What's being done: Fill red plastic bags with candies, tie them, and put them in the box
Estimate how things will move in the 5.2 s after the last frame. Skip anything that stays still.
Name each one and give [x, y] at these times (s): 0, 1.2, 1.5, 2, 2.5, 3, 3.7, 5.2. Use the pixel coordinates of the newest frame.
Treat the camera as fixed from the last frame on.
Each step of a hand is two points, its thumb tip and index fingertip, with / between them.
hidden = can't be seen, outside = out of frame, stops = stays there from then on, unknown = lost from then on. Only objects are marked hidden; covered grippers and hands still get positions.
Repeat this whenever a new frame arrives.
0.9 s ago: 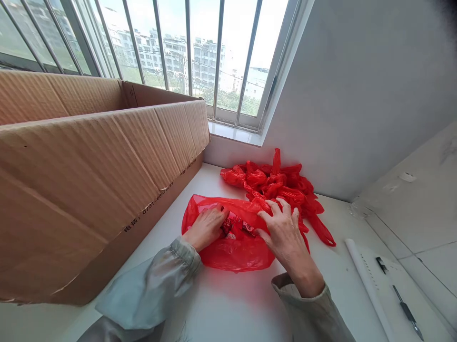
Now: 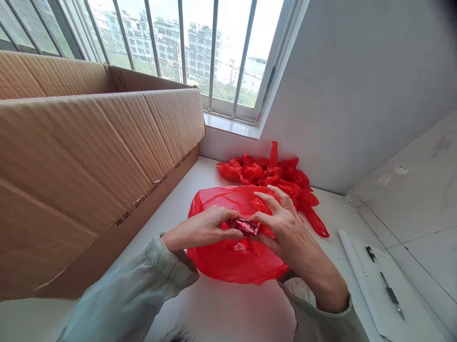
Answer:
red plastic bag with candies: [236, 247] [236, 247] [236, 247] [236, 247] [236, 247] [236, 247] [236, 247] [250, 234]
small red and white wrapped candy: [244, 227] [246, 223] [250, 224] [253, 225] [249, 229] [246, 234] [250, 237] [243, 232]
left hand: [248, 234]/[249, 232] [248, 212]/[235, 231] [251, 229]/[242, 235] [250, 239]/[245, 240] [255, 236]/[255, 234] [257, 240]/[253, 238] [258, 226]/[242, 240] [246, 242]/[238, 241]
right hand: [256, 228]/[250, 222] [257, 221]/[258, 239] [260, 220]/[262, 238] [265, 220]/[272, 241] [260, 223]/[268, 246] [261, 225]/[263, 238] [258, 221]/[261, 231] [272, 203]/[271, 182]

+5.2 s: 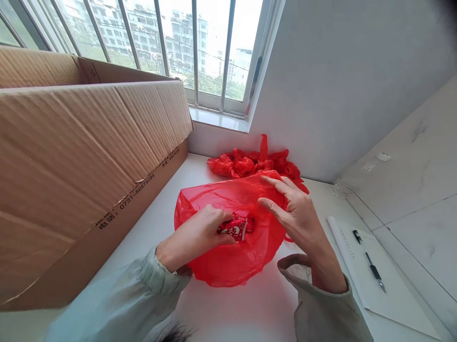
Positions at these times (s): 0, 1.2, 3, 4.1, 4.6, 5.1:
red plastic bag with candies: [234, 228] [237, 218] [216, 228] [236, 218] [227, 213] [259, 241]
small red and white wrapped candy: [233, 227] [217, 224] [217, 224] [217, 224] hidden hidden
left hand: [236, 237]/[228, 237] [187, 229]/[205, 226] [184, 201]/[193, 188] unknown
right hand: [259, 197]/[259, 176] [283, 190]/[294, 165] [294, 206]/[283, 177] [309, 194]/[304, 174] [317, 190]/[317, 185] [328, 182]/[341, 162]

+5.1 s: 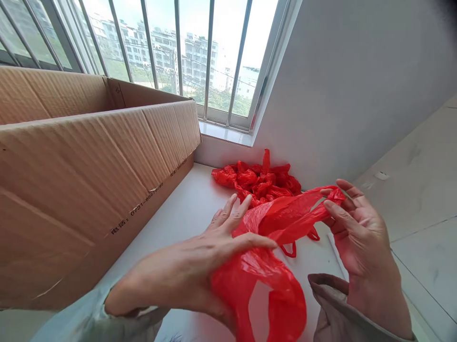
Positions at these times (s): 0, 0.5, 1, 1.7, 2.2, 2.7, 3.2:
red plastic bag with candies: [264, 252] [240, 241] [236, 251] [229, 266] [220, 266] [216, 256] [226, 254]
left hand: [238, 321]/[270, 245] [206, 194]/[199, 196] [249, 233]/[225, 197] [242, 209]/[245, 247] [245, 210]/[251, 217] [241, 233]/[238, 233] [231, 213]/[239, 221]
right hand: [328, 201]/[339, 182] [321, 204]/[324, 199] [306, 199]/[312, 201] [251, 205]/[242, 197] [243, 245]/[239, 253] [227, 226]/[215, 203] [237, 204]/[228, 206]

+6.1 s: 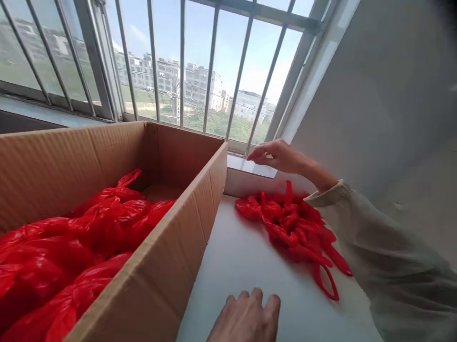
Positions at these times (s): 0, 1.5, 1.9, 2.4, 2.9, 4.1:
red plastic bag with candies: hidden [298, 262] [291, 258] [295, 265] [292, 263] [311, 278]
left hand: outside/[272, 319] [281, 261]/[280, 267] [256, 248]/[256, 250] [285, 265]/[289, 263] [254, 239]/[253, 234] [280, 300]/[288, 316]
right hand: [256, 162]/[249, 164] [304, 262]/[296, 257] [314, 260]/[305, 253] [303, 269]/[298, 263] [323, 265]/[316, 259] [370, 293]/[352, 254]

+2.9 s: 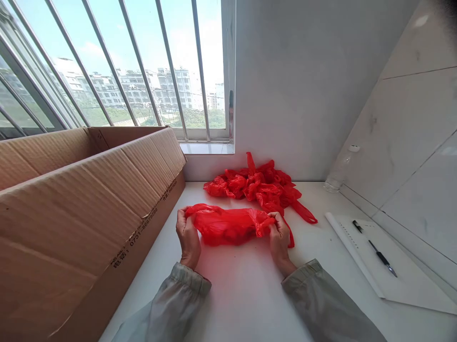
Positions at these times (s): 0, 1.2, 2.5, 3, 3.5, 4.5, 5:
red plastic bag with candies: [228, 225] [238, 233] [240, 244] [235, 236] [236, 256] stops
red snack packet with bride and groom print: hidden [248, 228] [245, 237] [243, 236] [241, 229] [243, 226] [245, 220]
left hand: [194, 214]/[195, 210] [217, 258]/[223, 269] [230, 250]/[234, 249] [235, 230]/[239, 237] [230, 225]/[237, 227] unknown
right hand: [270, 221]/[266, 219] [279, 229]/[266, 201] [277, 245]/[267, 210] [260, 219]/[251, 216] [251, 235]/[250, 232] [257, 224]/[251, 230] [255, 226]/[247, 226]

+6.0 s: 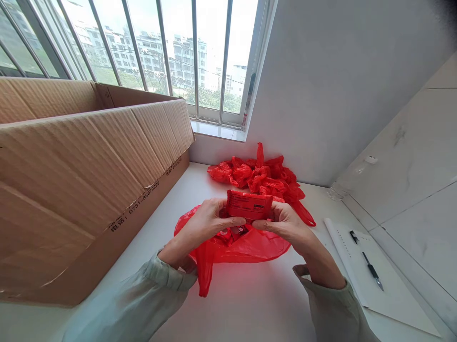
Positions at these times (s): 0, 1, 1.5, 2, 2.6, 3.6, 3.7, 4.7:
red plastic bag with candies: [239, 244] [239, 244] [239, 244] [239, 244] [239, 244] [237, 238] [237, 237] [241, 230]
red snack packet with bride and groom print: [249, 205] [257, 217] [244, 210] [244, 210] [258, 220] [262, 207] [265, 205] [246, 211]
left hand: [247, 220]/[250, 214] [254, 216]/[256, 208] [249, 210]/[248, 205] [248, 208]/[244, 211] [264, 243]/[265, 218] [236, 222]/[239, 213] [225, 218]/[230, 214] [219, 217]/[233, 216]
right hand: [252, 223]/[245, 208] [265, 203]/[259, 189] [257, 213]/[254, 204] [256, 216]/[250, 205] [268, 201]/[265, 196] [266, 205]/[268, 193] [267, 205]/[269, 194] [257, 216]/[252, 212]

